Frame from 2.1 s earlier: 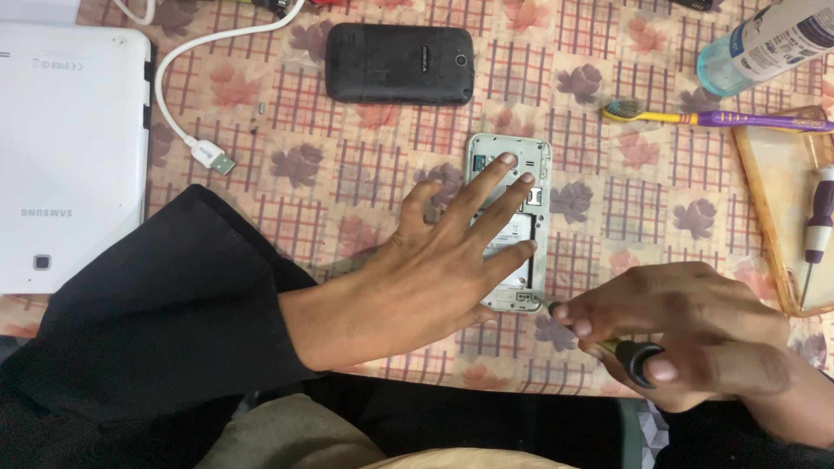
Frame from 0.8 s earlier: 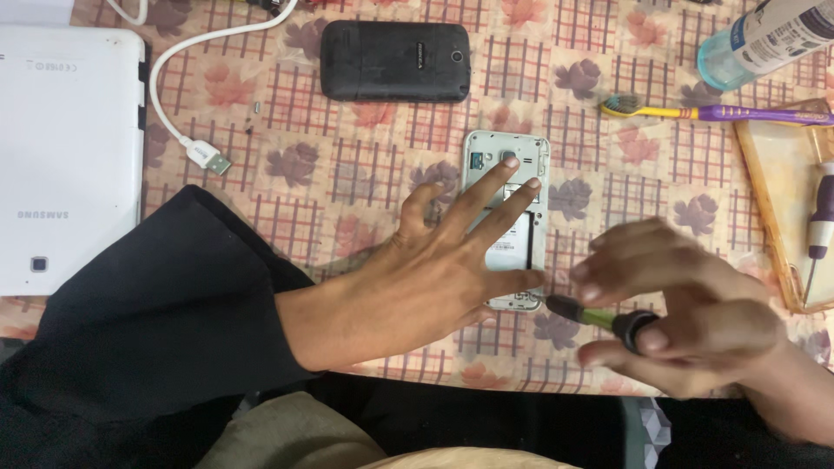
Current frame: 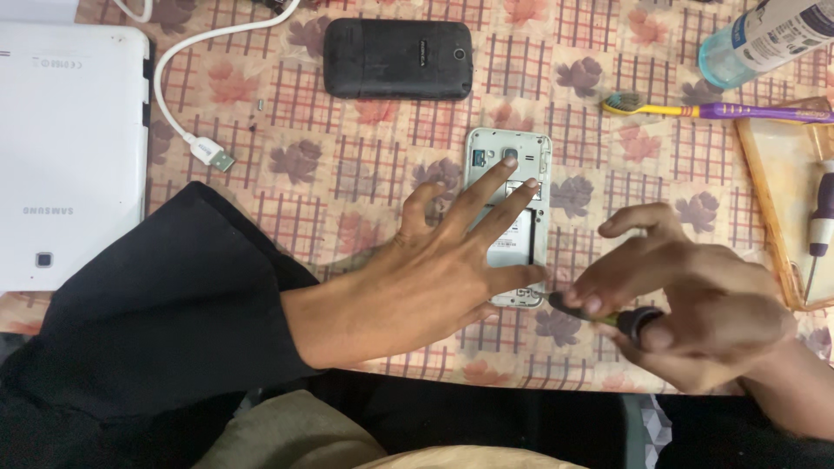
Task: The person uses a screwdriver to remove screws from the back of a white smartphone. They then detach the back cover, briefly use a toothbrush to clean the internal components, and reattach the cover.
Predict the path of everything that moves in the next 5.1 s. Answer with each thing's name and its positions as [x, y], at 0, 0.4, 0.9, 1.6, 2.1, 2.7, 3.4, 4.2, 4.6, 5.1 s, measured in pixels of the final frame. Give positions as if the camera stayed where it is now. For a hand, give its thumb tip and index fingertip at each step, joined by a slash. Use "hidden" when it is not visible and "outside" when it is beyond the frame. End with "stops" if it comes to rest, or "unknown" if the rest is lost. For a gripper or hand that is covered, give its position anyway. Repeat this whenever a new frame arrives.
green and black screwdriver: [599, 314] [595, 319] [612, 324] [436, 429] [407, 405] [522, 415] [733, 434] [655, 298] stops
left hand: [483, 304]/[529, 276] [492, 310]/[532, 280] [491, 312]/[532, 280] [481, 299]/[528, 279] [488, 307]/[530, 277] [491, 321]/[530, 282] stops
right hand: [619, 344]/[644, 336] [612, 350]/[652, 340] [626, 347]/[652, 339] [542, 372]/[524, 367] outside outside/[482, 449] [645, 404]/[667, 389] [612, 325]/[642, 295] [612, 324]/[598, 296] [612, 326]/[630, 285]

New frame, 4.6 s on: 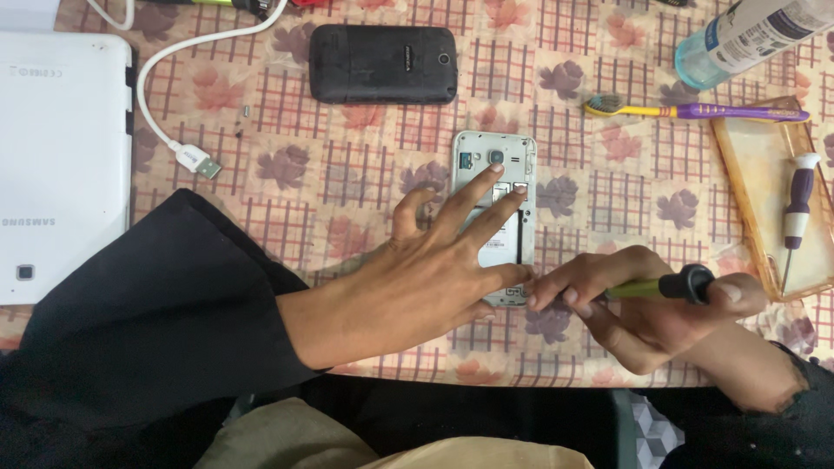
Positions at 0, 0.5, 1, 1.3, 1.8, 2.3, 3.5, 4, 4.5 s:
green and black screwdriver: [628, 289] [632, 290] [673, 304] [638, 296] [585, 283] [538, 271] [517, 290] [524, 297] [523, 304]
left hand: [483, 323]/[517, 286] [483, 323]/[519, 285] [495, 292]/[488, 287] [470, 230]/[470, 224] [407, 192]/[421, 197] [403, 211]/[423, 194] [475, 254]/[482, 237] stops
right hand: [596, 317]/[582, 289] [596, 317]/[612, 275] [579, 317]/[626, 276] [581, 311]/[664, 262] [596, 277]/[785, 223] [493, 291]/[599, 246] [506, 311]/[573, 280] [526, 312]/[590, 277] [523, 326]/[581, 293]

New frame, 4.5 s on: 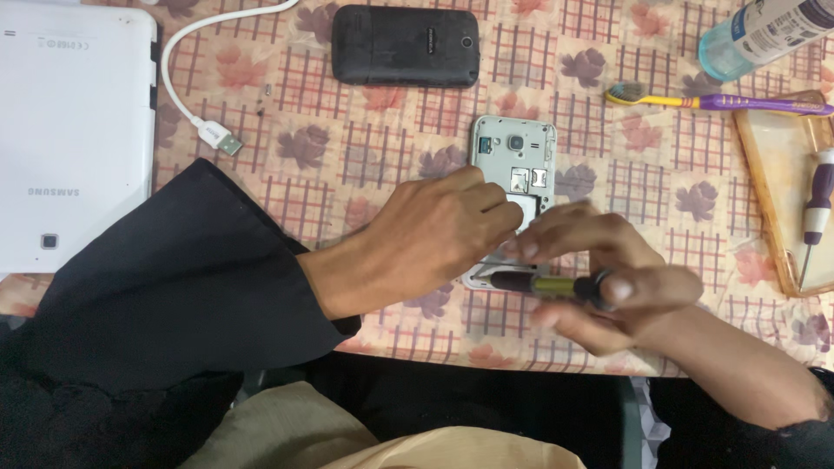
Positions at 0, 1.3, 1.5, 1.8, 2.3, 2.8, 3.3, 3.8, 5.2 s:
green and black screwdriver: [542, 284] [544, 296] [551, 275] [555, 277] [543, 290] [539, 290] [520, 299] [520, 294] [645, 141]
left hand: [492, 238]/[503, 221] [497, 233]/[502, 217] [495, 237]/[505, 223] [496, 237]/[508, 220] [500, 238]/[508, 221] [500, 238]/[508, 221] [495, 238]/[511, 214] [495, 230]/[505, 210] [410, 189]/[424, 187]
right hand: [540, 306]/[605, 271] [527, 316]/[592, 294] [536, 308]/[609, 270] [524, 300]/[606, 280] [522, 309]/[568, 310] [520, 308]/[556, 306] [554, 313]/[511, 276] [518, 304]/[536, 285] [653, 146]/[713, 142]

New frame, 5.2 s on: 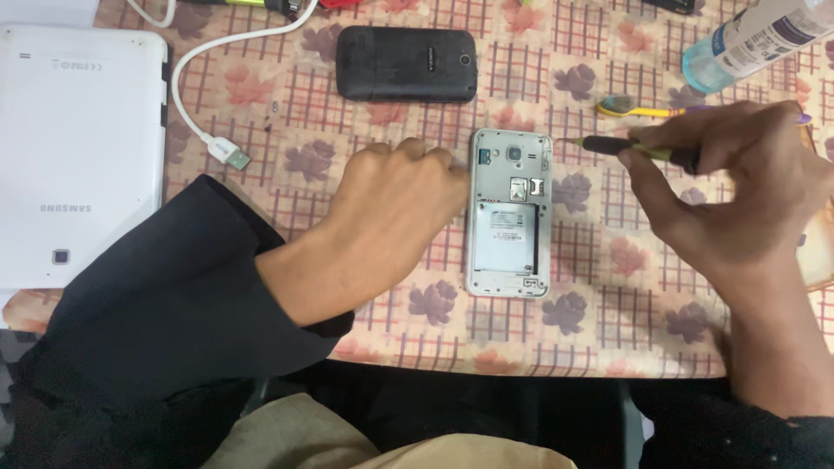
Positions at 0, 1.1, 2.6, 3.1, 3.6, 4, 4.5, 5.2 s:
green and black screwdriver: [636, 150] [603, 150] stops
smartphone body: [509, 214] [526, 214] [533, 217] [530, 223] [531, 221] [532, 222] [534, 249] [530, 248]
white phone back frame: [509, 205] [526, 201] [533, 203] [533, 211] [665, 164] [686, 184] [666, 179] [666, 179]
narrow L-shaped blue circuit board: hidden hidden hidden hidden [573, 294] [573, 294] [573, 294] [543, 315]
left hand: [410, 198]/[424, 196] [535, 287]/[522, 263] [506, 260]/[505, 259] [510, 307]/[507, 270] [524, 306]/[540, 238] [518, 261]/[513, 198] [517, 271]/[519, 222] [522, 272]/[515, 213]
right hand: [643, 154]/[699, 150] [583, 227]/[594, 190] [577, 284]/[561, 267] [561, 302]/[559, 267] [638, 266]/[653, 232] [651, 243]/[680, 223] [557, 241]/[561, 207] [538, 325]/[539, 310]

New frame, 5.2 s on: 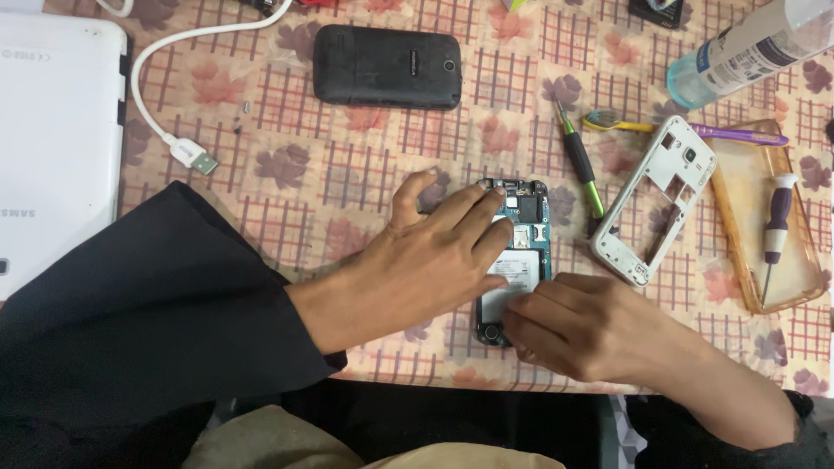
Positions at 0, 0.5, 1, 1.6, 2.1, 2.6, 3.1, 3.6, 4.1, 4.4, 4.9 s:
yellow and purple toothbrush: [691, 130] [691, 130] [691, 130] [691, 130] [691, 130] [680, 129] [659, 122] [607, 202] [613, 223] [636, 215] [657, 249]
blue main circuit board: [517, 219] [511, 225] [530, 218] [624, 231] [676, 261] stops
narrow L-shaped blue circuit board: [530, 338] [511, 344] [650, 265] [677, 281] stops
left hand: [503, 285]/[496, 225] [473, 240]/[494, 220] [492, 226]/[499, 213] [530, 338]/[556, 251] [507, 362]/[505, 285] [510, 357]/[497, 293] [501, 315]/[478, 298] [506, 346]/[486, 286] [500, 340]/[484, 290] [499, 338]/[484, 289] [503, 344]/[482, 293]
right hand: [519, 340]/[520, 325] [529, 359]/[541, 335] [645, 291]/[672, 273] [643, 256]/[647, 244] [585, 283]/[614, 184] [671, 171]/[669, 152] [671, 142]/[667, 123] [641, 221]/[619, 204] [647, 228]/[643, 227] [655, 234]/[658, 218] [675, 265]/[662, 248]

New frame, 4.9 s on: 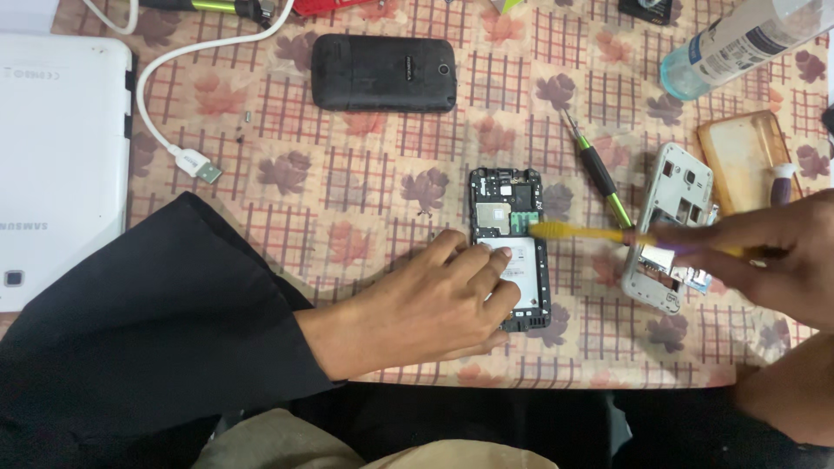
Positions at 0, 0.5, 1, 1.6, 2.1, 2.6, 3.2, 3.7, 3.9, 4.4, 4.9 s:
white phone back frame: [669, 227] [669, 227] [669, 227] [669, 227] [669, 227] [669, 227] [661, 221] [674, 197] stops
yellow and purple toothbrush: [652, 240] [627, 245] [655, 302] [682, 249] [660, 125] stops
blue main circuit board: [669, 250] [669, 250] [669, 250] [669, 250] [669, 250] [671, 242] [681, 243] [566, 186] [506, 209] [522, 214] [527, 223]
left hand: [502, 337]/[480, 286] [494, 312]/[474, 287] [493, 316]/[471, 288] [491, 347]/[477, 280] [494, 336]/[481, 280] [497, 335]/[480, 282] [495, 339]/[479, 285] [495, 311]/[474, 299] [494, 310]/[469, 299] [478, 263]/[482, 242] [457, 256]/[479, 237]
right hand: [670, 254]/[657, 239] [662, 262]/[650, 247] [686, 307]/[654, 299] [687, 251]/[665, 241] [693, 221]/[693, 192] [646, 292]/[665, 259] [683, 254]/[691, 236] [616, 193]/[617, 195] [534, 217]/[528, 212] [541, 259]/[518, 240] [585, 215]/[580, 218]

